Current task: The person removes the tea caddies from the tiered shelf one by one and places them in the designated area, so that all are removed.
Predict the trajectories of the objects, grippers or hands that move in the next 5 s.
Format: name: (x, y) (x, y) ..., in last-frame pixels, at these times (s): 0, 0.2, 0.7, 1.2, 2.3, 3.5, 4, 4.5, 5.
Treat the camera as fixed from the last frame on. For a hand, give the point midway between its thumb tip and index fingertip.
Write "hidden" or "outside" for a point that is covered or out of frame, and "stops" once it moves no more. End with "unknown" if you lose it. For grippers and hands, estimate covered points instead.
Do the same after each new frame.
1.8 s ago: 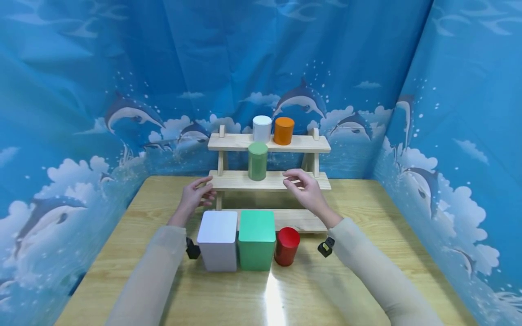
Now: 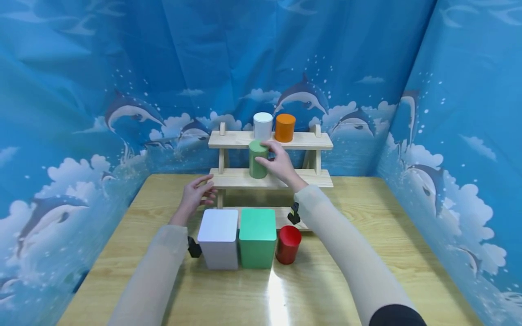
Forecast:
light green cylindrical tea caddy: (259, 159) (258, 160) (260, 163) (266, 165) (277, 170) (292, 181) (297, 188) (305, 195) (311, 203)
right hand: (258, 150) (257, 151) (259, 153) (264, 154) (278, 161) (296, 173) (302, 180) (311, 189) (318, 197)

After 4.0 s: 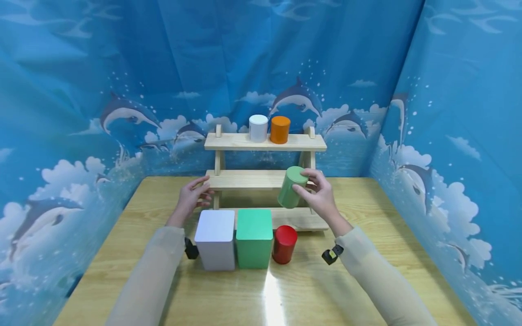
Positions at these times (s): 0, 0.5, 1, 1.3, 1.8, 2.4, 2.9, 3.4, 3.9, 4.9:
light green cylindrical tea caddy: (293, 187) (301, 194) (306, 202) (311, 206) (315, 213) (315, 228) (311, 237) (308, 240) stops
right hand: (298, 180) (306, 188) (313, 196) (318, 200) (322, 208) (322, 224) (316, 233) (313, 239) (312, 242) (317, 229)

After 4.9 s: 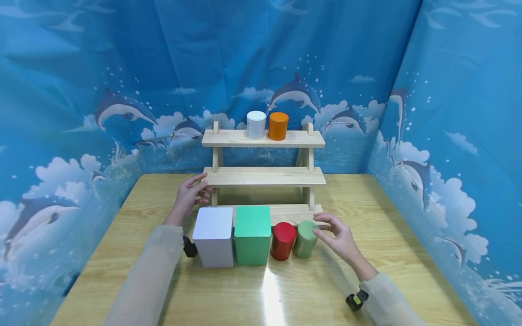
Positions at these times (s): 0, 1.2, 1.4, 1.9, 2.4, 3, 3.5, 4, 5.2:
right hand: (315, 226) (310, 203) (309, 198) (308, 185) (304, 171) (296, 156) (290, 150) (285, 139) (280, 121)

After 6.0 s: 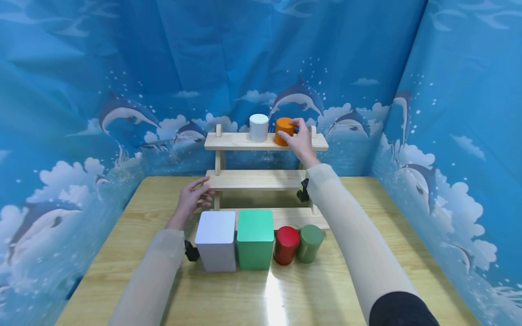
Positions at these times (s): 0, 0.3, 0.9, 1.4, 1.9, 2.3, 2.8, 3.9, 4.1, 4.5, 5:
orange cylindrical tea caddy: (284, 132) (284, 136) (287, 140) (289, 145) (292, 151) (297, 154) (301, 160) (316, 179) (319, 184) (324, 190) (328, 199)
right hand: (284, 126) (284, 129) (288, 133) (290, 137) (294, 143) (299, 147) (305, 152) (320, 175) (323, 180) (329, 187) (334, 197)

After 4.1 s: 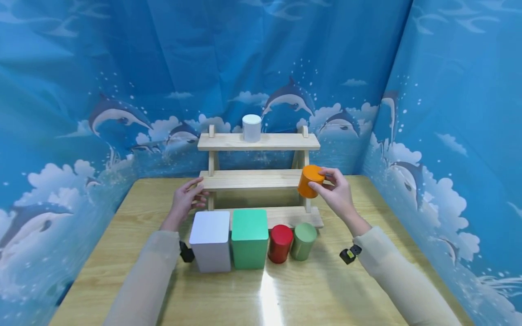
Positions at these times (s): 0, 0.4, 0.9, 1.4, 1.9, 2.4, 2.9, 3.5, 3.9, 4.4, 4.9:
orange cylindrical tea caddy: (311, 182) (316, 188) (321, 196) (326, 205) (330, 215) (333, 226) (328, 237) (326, 242) stops
right hand: (315, 179) (321, 185) (326, 194) (332, 204) (335, 214) (338, 225) (333, 237) (330, 241) (330, 244) (332, 243) (334, 237)

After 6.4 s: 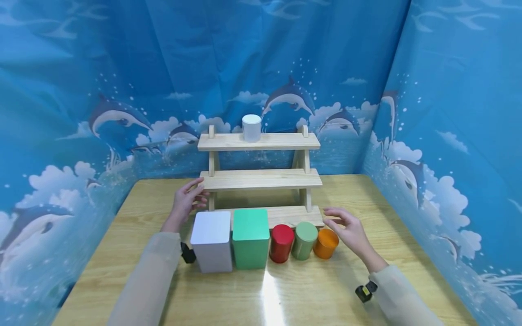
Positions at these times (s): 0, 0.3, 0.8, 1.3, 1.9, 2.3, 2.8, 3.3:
right hand: (324, 218) (320, 214) (310, 209) (302, 200) (297, 186) (290, 179) (284, 172) (275, 165)

